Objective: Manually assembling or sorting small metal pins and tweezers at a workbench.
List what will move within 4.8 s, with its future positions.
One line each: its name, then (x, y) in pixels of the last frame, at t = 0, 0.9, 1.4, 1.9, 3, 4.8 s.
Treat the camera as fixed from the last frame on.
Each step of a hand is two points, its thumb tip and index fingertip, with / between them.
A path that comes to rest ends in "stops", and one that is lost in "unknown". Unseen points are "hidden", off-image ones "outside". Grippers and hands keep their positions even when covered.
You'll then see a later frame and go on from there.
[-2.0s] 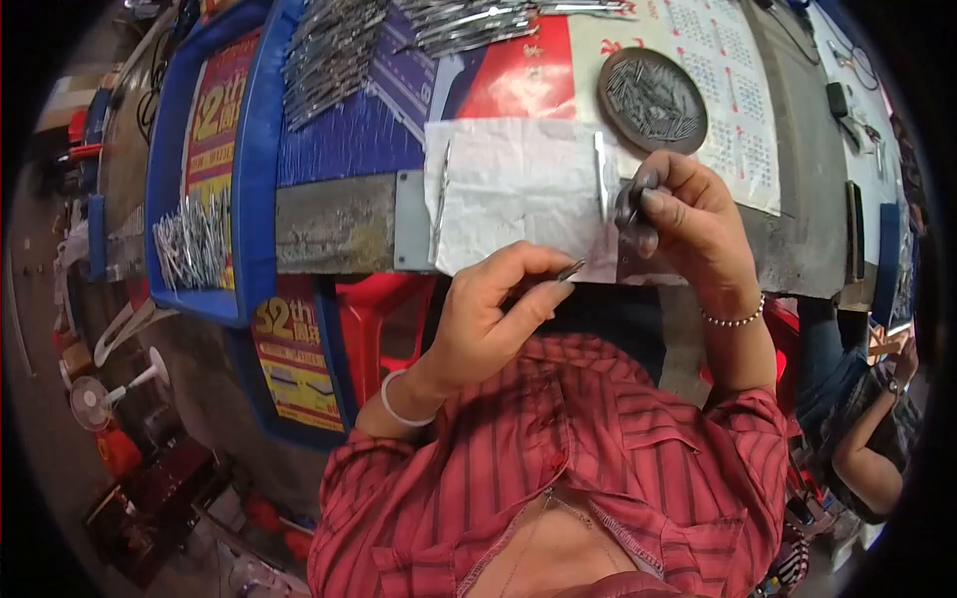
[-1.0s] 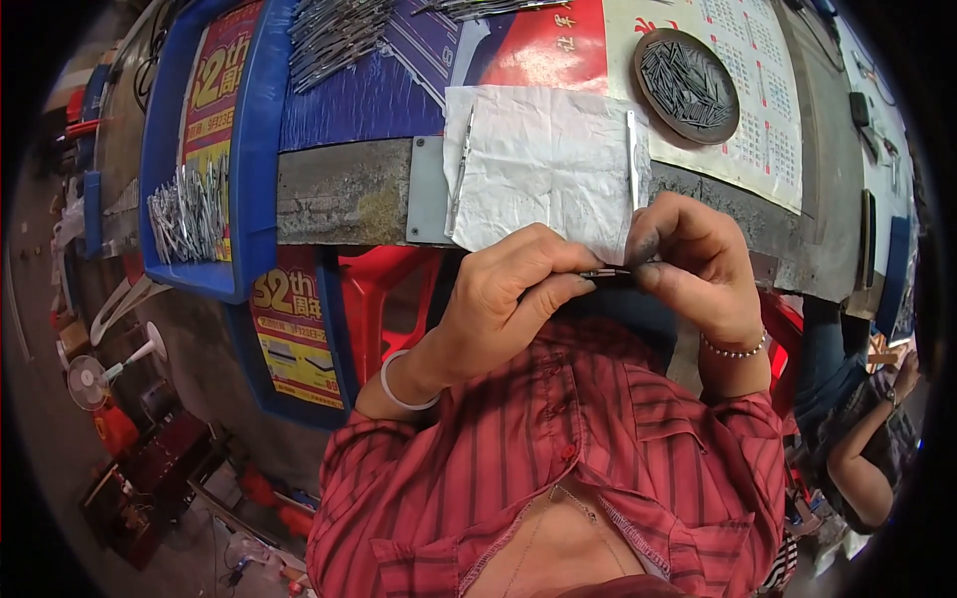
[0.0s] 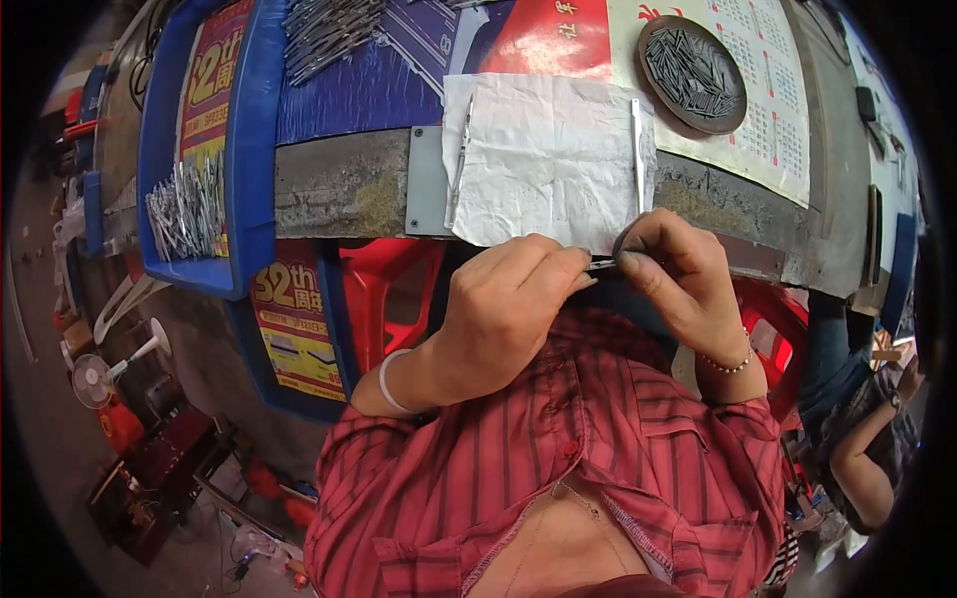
slim metal tweezers: (597, 263) (649, 216) outside hidden hidden hidden
left hand: (569, 279)/(579, 259) (616, 232)/(629, 210) outside outside (232, 180)/(227, 173) (318, 201)/(312, 186)
right hand: (625, 261)/(632, 258) (684, 212)/(678, 208) (723, 225)/(735, 219) (739, 213)/(740, 208) (739, 201)/(742, 197) (726, 105)/(730, 82)

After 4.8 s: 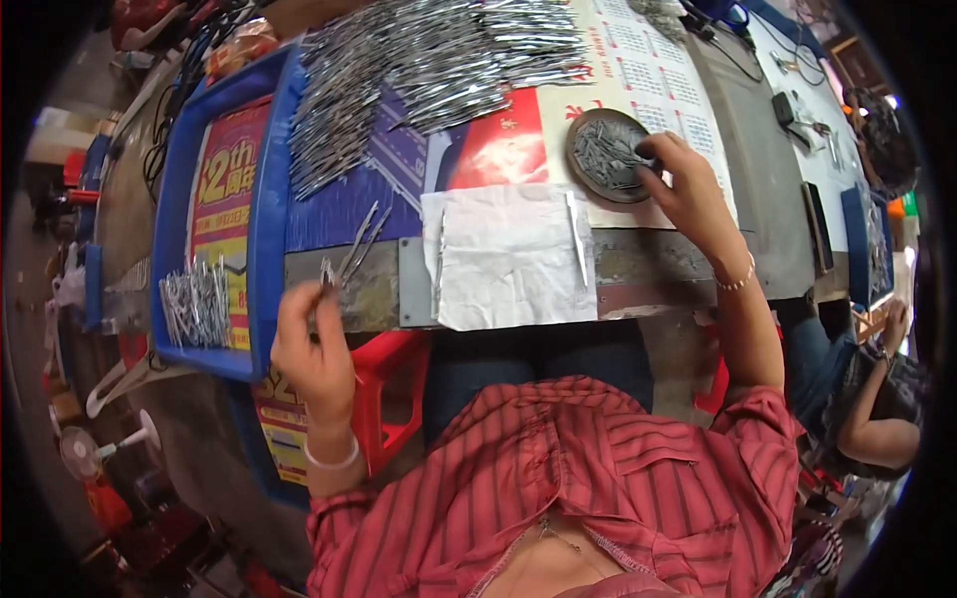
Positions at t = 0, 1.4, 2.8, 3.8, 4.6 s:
slim metal tweezers: (326, 275) (560, 325) (553, 329) (563, 328) (590, 290)
left hand: (329, 299)/(324, 286) (540, 344)/(543, 327) (540, 346)/(542, 330) (541, 343)/(544, 325) (562, 306)/(572, 285)
right hand: (645, 172)/(645, 152) (596, 308)/(580, 297) (594, 306)/(585, 295) (592, 312)/(586, 305) (614, 277)/(606, 273)

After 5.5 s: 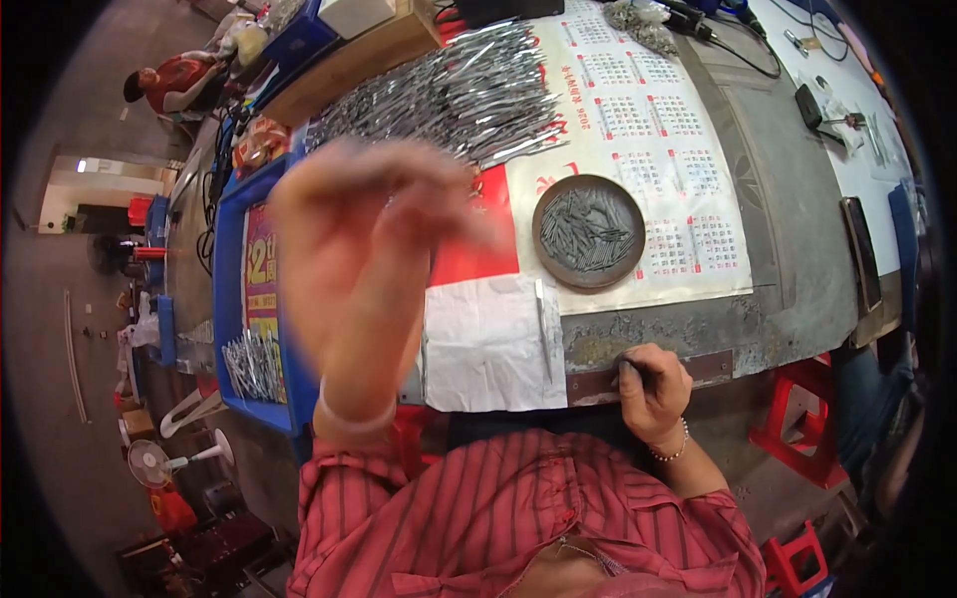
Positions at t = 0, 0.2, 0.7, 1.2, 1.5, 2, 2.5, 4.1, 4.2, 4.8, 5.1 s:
slim metal tweezers: (355, 336) (355, 336) (355, 336) (355, 336) (368, 316) (371, 315) (428, 395) (499, 421) (499, 421) (503, 424) (506, 441)
small dark metal pin: hidden hidden hidden hidden hidden hidden hidden (510, 417) (510, 417) (512, 425) (517, 441)
left hand: (398, 267)/(363, 120) outside/(303, 579) outside (333, 383)/(326, 373) (368, 328)/(359, 320) (370, 331)/(363, 324) (417, 408)/(418, 385) (497, 428)/(490, 417) (496, 428)/(490, 416) (495, 429)/(485, 420) (501, 453)/(492, 434)
right hand: (620, 368)/(630, 358) (622, 357)/(630, 351) (632, 345)/(637, 338) (662, 324)/(664, 313) (626, 245)/(620, 223) (612, 216)/(617, 203) (601, 253)/(612, 244) (527, 420)/(517, 400) (527, 419)/(517, 400) (523, 428)/(527, 404) (528, 441)/(528, 417)

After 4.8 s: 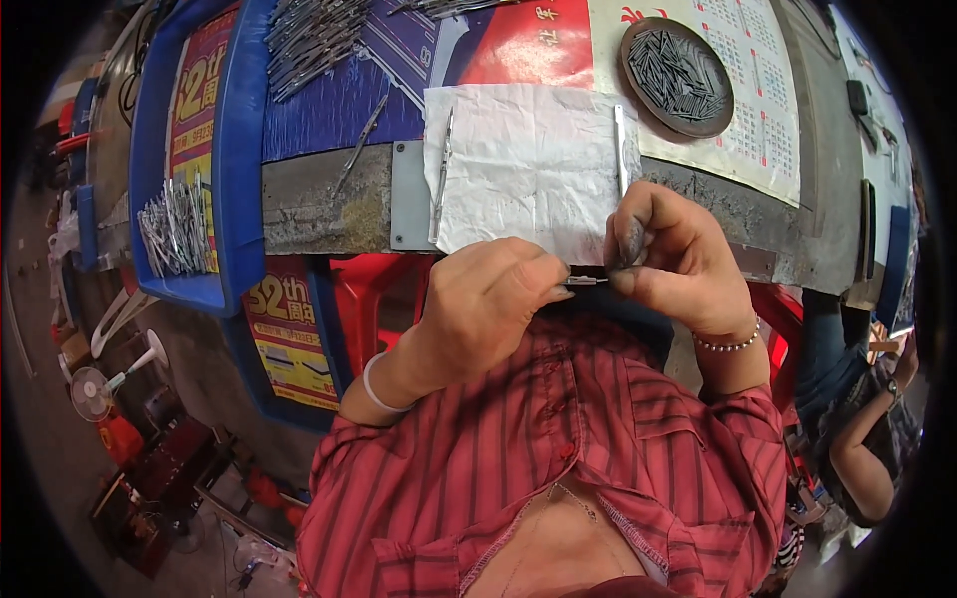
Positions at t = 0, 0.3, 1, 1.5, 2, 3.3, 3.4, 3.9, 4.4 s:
slim metal tweezers: (580, 280) (575, 305) (580, 289) (593, 278) (640, 230) outside outside hidden hidden
slim metal tweezers: (359, 144) (359, 144) (359, 144) (359, 144) (359, 144) hidden hidden hidden (372, 129)
small dark metal pin: (603, 280) (599, 305) hidden hidden hidden hidden hidden hidden hidden
left hand: (557, 287)/(556, 271) (557, 322)/(558, 293) (555, 305)/(559, 284) (565, 297)/(573, 276) (602, 253)/(617, 224) outside outside outside (357, 170)/(360, 137)
right hand: (620, 285)/(628, 253) (616, 307)/(620, 272) (607, 286)/(615, 283) (612, 275)/(622, 281) (662, 225)/(655, 231) (708, 221)/(720, 217) (709, 224)/(721, 220) (721, 214)/(725, 211) (732, 147)/(737, 124)

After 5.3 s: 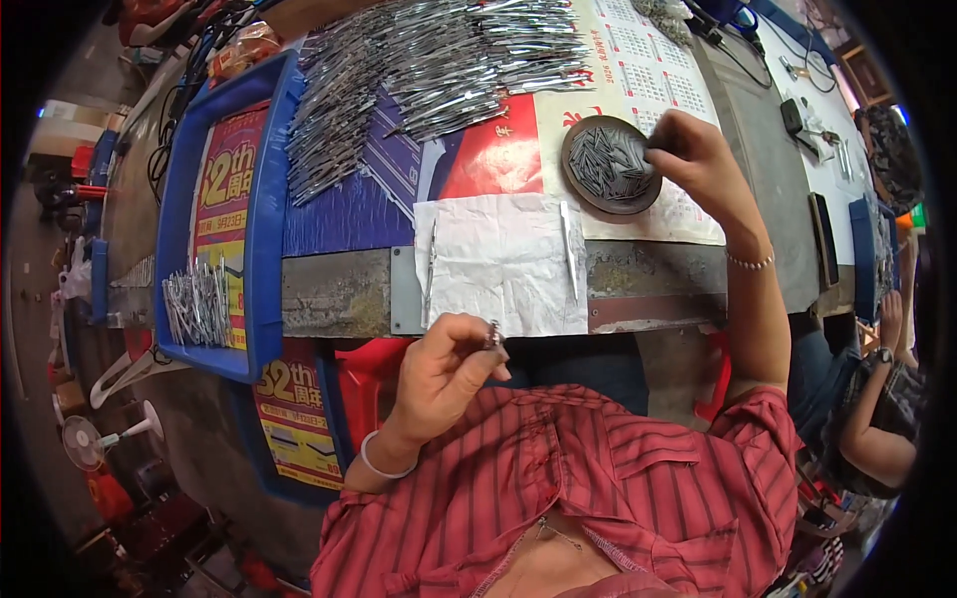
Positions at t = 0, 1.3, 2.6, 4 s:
slim metal tweezers: (493, 335) (567, 335) (566, 290) hidden
left hand: (487, 354)/(487, 334) (544, 351)/(548, 332) (533, 306)/(543, 283) (341, 243)/(331, 229)
right hand: (651, 158)/(654, 148) (592, 321)/(588, 313) (635, 280)/(628, 269) (655, 273)/(657, 268)

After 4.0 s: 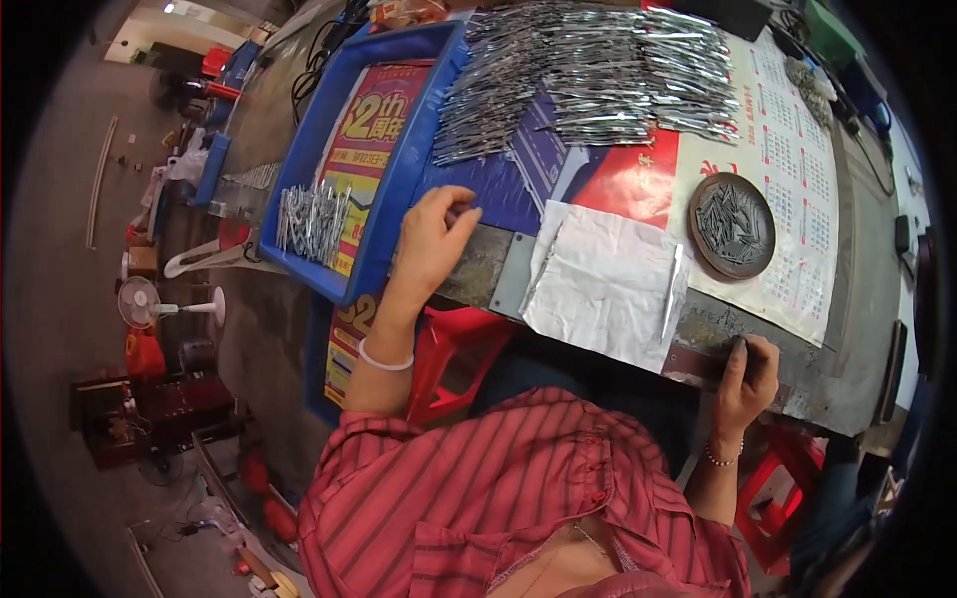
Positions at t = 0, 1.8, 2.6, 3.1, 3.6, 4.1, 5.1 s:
slim metal tweezers: hidden (286, 208) (604, 360) (612, 355) (619, 359) stops
left hand: (474, 212)/(467, 196) (293, 214)/(287, 207) (586, 369)/(608, 348) (594, 364)/(618, 347) (605, 370)/(620, 354) (610, 377)/(618, 365) (597, 376)/(603, 359)
right hand: (738, 346)/(742, 341) (774, 329)/(777, 323) (749, 230)/(755, 219) (756, 230)/(760, 220) (738, 267)/(735, 237) (657, 349)/(659, 346) (644, 361)/(643, 362)

